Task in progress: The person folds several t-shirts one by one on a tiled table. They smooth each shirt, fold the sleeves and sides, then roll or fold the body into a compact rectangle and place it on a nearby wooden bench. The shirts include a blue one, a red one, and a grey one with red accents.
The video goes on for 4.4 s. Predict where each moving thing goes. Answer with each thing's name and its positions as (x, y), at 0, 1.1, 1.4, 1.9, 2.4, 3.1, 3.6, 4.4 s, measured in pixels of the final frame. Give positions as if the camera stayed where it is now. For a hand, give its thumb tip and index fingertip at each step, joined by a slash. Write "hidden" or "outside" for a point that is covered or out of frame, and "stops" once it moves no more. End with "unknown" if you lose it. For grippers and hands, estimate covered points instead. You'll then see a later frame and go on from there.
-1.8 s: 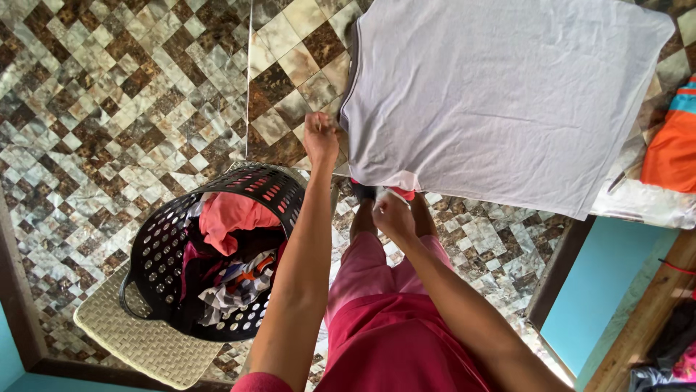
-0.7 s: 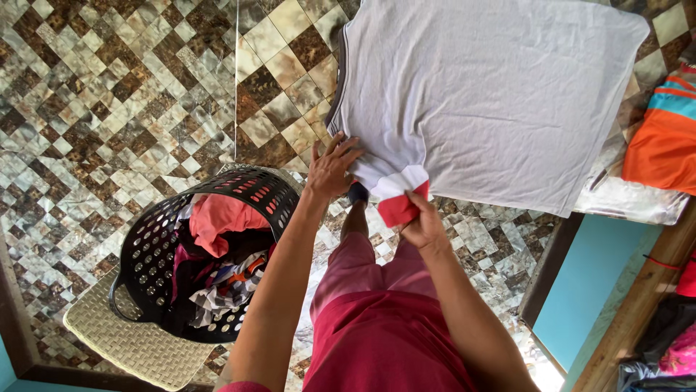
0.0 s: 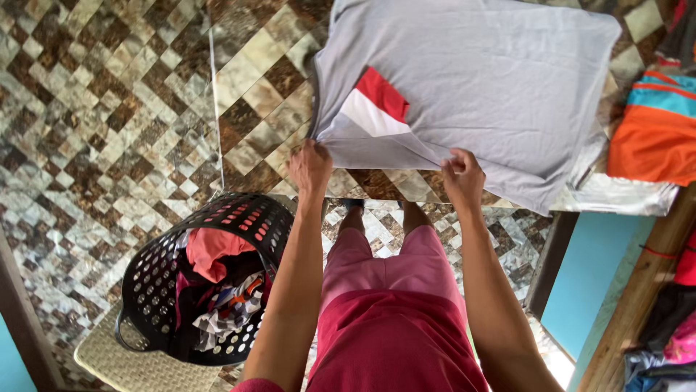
grey t-shirt with red and white sleeves: (462, 93) (425, 77) (430, 79) (434, 83) (452, 82) (461, 71) (461, 61) (460, 70)
left hand: (320, 147)/(315, 143) (454, 155)/(451, 151) (461, 128)/(450, 128) (448, 133)/(450, 123) (360, 101)/(373, 78) (370, 76)/(367, 71) (368, 78)/(375, 73) (358, 88)/(359, 63)
right hand: (444, 161)/(452, 149) (506, 177)/(505, 174) (534, 144)/(532, 143) (540, 152)/(546, 141) (426, 127)/(425, 118) (404, 118)/(382, 101) (389, 110)/(381, 97) (401, 101)/(407, 80)

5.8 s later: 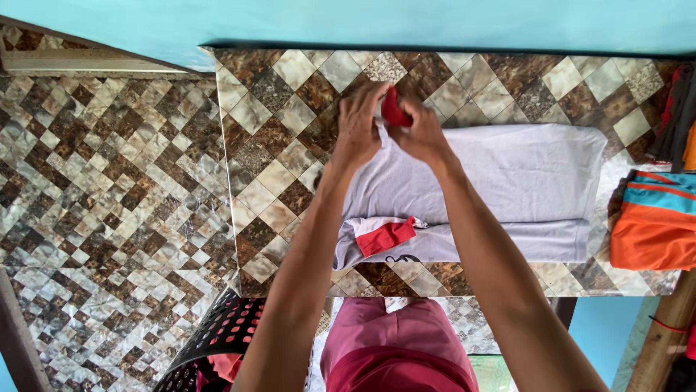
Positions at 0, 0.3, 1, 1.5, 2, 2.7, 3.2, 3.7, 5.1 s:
grey t-shirt with red and white sleeves: (470, 194) (469, 198) (468, 194) (465, 194) (465, 192) (458, 192) (455, 194) (454, 213) (453, 208)
left hand: (372, 122)/(388, 90) (381, 129)/(392, 124) (336, 134)/(341, 123) (332, 158)/(335, 154) (337, 164)/(325, 179) (322, 172)/(304, 164) (335, 172)/(319, 149) (331, 169)/(337, 156) (474, 185)/(486, 176)
right hand: (391, 124)/(399, 116) (397, 157)/(400, 131) (391, 120)/(405, 111) (405, 114)/(424, 114) (398, 120)/(414, 113) (416, 90)/(429, 104) (391, 112)/(404, 111) (384, 236)/(387, 234) (559, 166)/(554, 163)

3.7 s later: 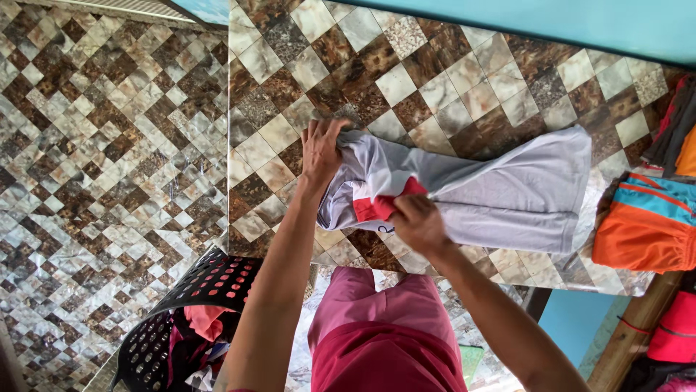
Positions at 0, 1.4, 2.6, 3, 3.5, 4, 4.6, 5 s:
left hand: (335, 141)/(344, 128) (475, 175)/(488, 167) (432, 214)/(436, 199) (385, 227)/(378, 208) (377, 238)/(377, 230) (375, 236)/(376, 226) (326, 137)/(327, 146) (376, 172)/(368, 145)
right hand: (384, 212)/(387, 210) (560, 164)/(556, 160) (554, 218)/(566, 210) (401, 214)/(404, 213) (407, 200)/(413, 198) (397, 233)/(397, 209) (366, 186)/(368, 167) (425, 170)/(443, 150)

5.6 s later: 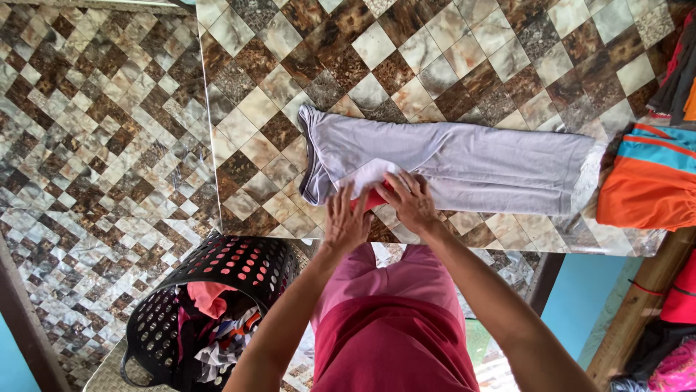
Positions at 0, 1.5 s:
left hand: (369, 216)/(364, 185) (382, 172)/(383, 159)
right hand: (402, 203)/(378, 187) (445, 150)/(447, 145)

